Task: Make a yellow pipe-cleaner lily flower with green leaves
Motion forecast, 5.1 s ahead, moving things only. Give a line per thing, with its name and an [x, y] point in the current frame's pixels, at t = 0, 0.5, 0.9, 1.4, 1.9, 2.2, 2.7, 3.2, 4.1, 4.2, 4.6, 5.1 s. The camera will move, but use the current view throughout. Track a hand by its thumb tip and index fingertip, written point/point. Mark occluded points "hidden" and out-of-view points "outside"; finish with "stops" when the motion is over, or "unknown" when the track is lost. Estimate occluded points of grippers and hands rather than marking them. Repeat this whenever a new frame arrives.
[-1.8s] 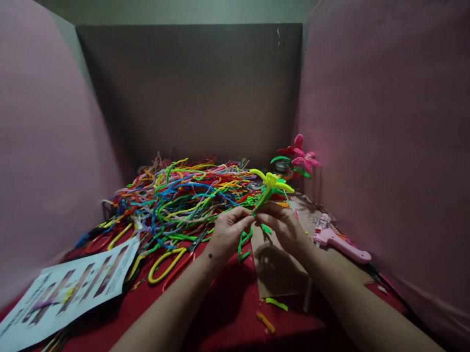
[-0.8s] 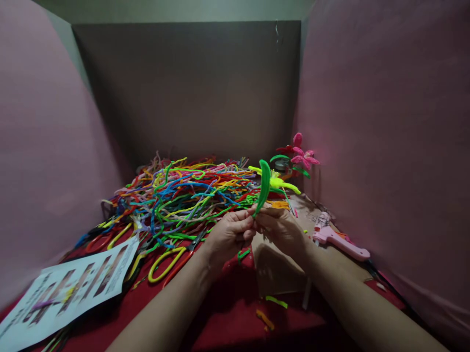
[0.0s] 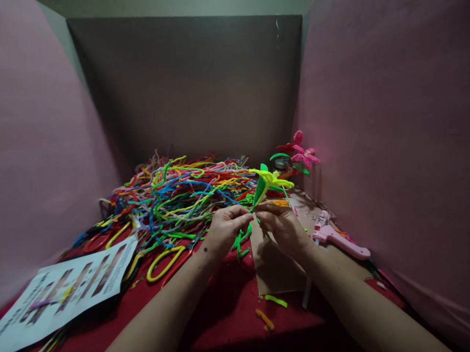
yellow pipe-cleaner lily with green leaves: [263, 190] [267, 189] [270, 191] [271, 188] [266, 190] [266, 188] [268, 190] [274, 193] [266, 186] [268, 187] stops
right hand: [258, 216]/[255, 216] [260, 219]/[260, 218] [258, 214]/[261, 218] [259, 211]/[264, 217] [254, 219]/[253, 215] [259, 219]/[257, 216] [257, 215]/[265, 225] [258, 216]/[256, 224] [260, 213]/[263, 212] [260, 213]/[261, 211] [260, 216]/[256, 215] [253, 218]/[254, 218]

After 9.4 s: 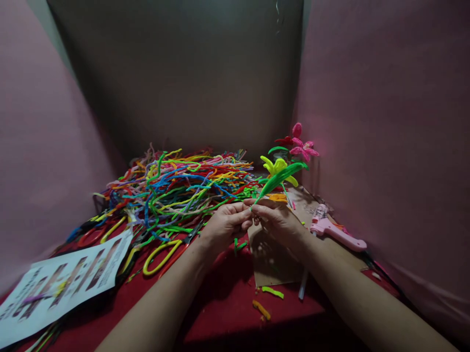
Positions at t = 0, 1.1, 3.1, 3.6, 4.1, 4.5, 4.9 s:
left hand: [254, 209]/[255, 215] [255, 210]/[252, 218] [255, 214]/[254, 222] [256, 217]/[255, 221] [251, 215]/[251, 220] stops
right hand: [255, 209]/[250, 210] [256, 209]/[253, 211] [254, 210]/[254, 219] [254, 209]/[249, 215] [255, 209]/[246, 209] [250, 209]/[254, 222] [256, 203]/[248, 213]

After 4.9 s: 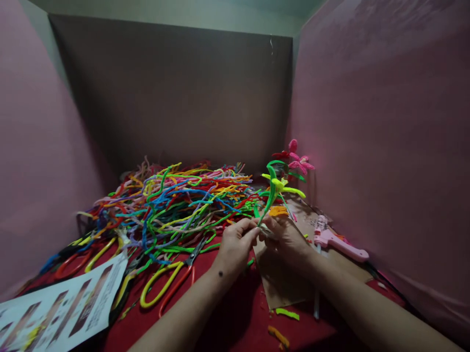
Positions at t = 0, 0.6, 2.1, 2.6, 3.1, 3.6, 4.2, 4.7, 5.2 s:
yellow pipe-cleaner lily with green leaves: [272, 196] [277, 196] [278, 198] [282, 199] [261, 206] [246, 209] [243, 207] [246, 207] [233, 208]
left hand: [261, 229]/[259, 238] [261, 232]/[261, 235] [259, 236]/[257, 247] [256, 237]/[263, 247] [260, 235]/[252, 234] [258, 234]/[252, 246] [255, 233]/[247, 241] [253, 230]/[252, 232] [253, 231]/[248, 247]
right hand: [265, 217]/[256, 228] [261, 221]/[262, 231] [257, 226]/[252, 235] [263, 232]/[257, 227] [251, 244]/[252, 254] [251, 249]/[247, 263] [252, 244]/[250, 262] [252, 248]/[243, 265] [254, 243]/[241, 263]

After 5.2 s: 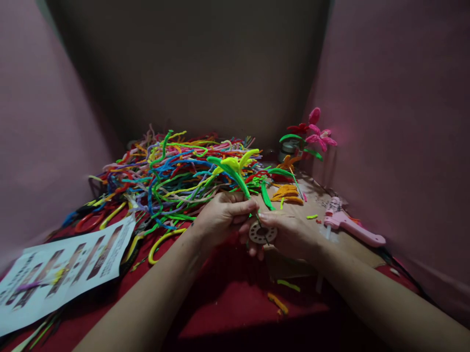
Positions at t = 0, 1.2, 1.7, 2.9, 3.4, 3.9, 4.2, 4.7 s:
yellow pipe-cleaner lily with green leaves: [239, 178] [248, 193] [256, 201] stops
scissors with red and yellow handles: [180, 239] hidden [189, 242] [219, 308] [246, 292] [248, 278] [214, 268] [200, 257]
small tape roll with white core: [262, 232] hidden hidden [275, 236] [273, 239] [276, 240] [277, 238] [279, 233]
left hand: [259, 204]/[253, 219] [259, 214]/[257, 221] [197, 226]/[195, 228] [237, 321]/[239, 325] [252, 310]/[260, 317] [263, 285]/[256, 288] [227, 272]/[222, 276] [247, 243]/[249, 242]
right hand: [260, 217]/[244, 234] [258, 231]/[259, 240] [262, 224]/[272, 240] [265, 225]/[262, 230] [261, 228]/[260, 232] [263, 233]/[263, 242] [266, 230]/[263, 238] [270, 221]/[269, 230]

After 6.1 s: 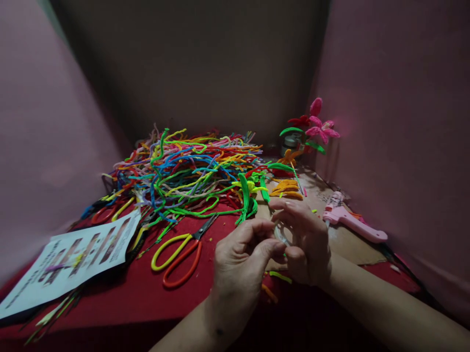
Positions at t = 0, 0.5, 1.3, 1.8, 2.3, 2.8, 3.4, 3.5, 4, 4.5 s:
yellow pipe-cleaner lily with green leaves: [246, 197] [246, 197] [246, 197] [246, 197] [246, 193] [242, 182] [246, 180] [247, 180] [242, 179] [236, 174]
small tape roll with white core: [281, 238] [281, 239] [278, 238] [285, 235] hidden hidden [281, 216] [281, 216] hidden hidden
left hand: [279, 239]/[278, 230] [278, 242]/[276, 229] [268, 225]/[266, 238] [268, 236]/[264, 250] [250, 213]/[241, 221] [249, 198]/[237, 209] [251, 205]/[243, 218] [249, 203]/[245, 219] [252, 208]/[249, 217] [244, 198]/[243, 192]

